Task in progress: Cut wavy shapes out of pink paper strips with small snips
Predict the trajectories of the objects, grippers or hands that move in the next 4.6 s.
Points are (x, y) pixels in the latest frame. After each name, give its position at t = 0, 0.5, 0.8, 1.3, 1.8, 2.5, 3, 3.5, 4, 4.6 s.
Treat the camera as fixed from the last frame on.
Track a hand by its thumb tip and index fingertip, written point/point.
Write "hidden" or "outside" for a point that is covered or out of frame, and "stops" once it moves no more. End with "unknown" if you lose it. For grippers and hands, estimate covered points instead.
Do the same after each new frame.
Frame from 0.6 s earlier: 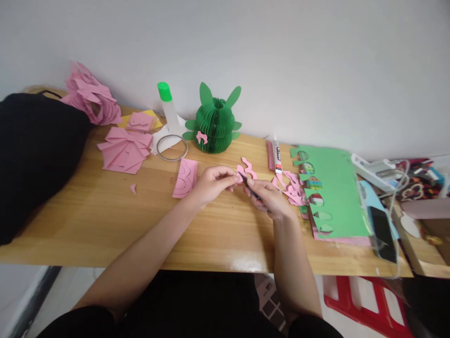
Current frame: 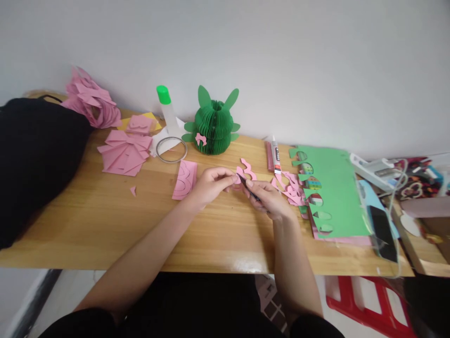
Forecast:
small black snips: (247, 188) (247, 189) (247, 188) (247, 189) (250, 182) (301, 183) (258, 174) (250, 175) (250, 180) (263, 171)
wavy pink paper piece: (237, 180) (236, 183) (236, 182) (233, 190) (235, 190) (234, 188) (228, 171) (233, 168) (234, 178) (254, 179)
left hand: (240, 178)/(239, 183) (240, 181)/(240, 185) (240, 181)/(239, 185) (240, 183)/(238, 187) (238, 177)/(238, 176) (235, 188)/(234, 178) (231, 172)/(228, 163) (235, 173)/(234, 169) (229, 182)/(232, 183) (236, 192)/(244, 187)
right hand: (245, 179)/(249, 196) (244, 180)/(248, 197) (244, 179)/(247, 197) (244, 181)/(249, 198) (234, 180)/(238, 187) (289, 181)/(291, 187) (248, 176)/(249, 174) (236, 177)/(235, 178) (240, 178)/(238, 186) (261, 175)/(265, 182)

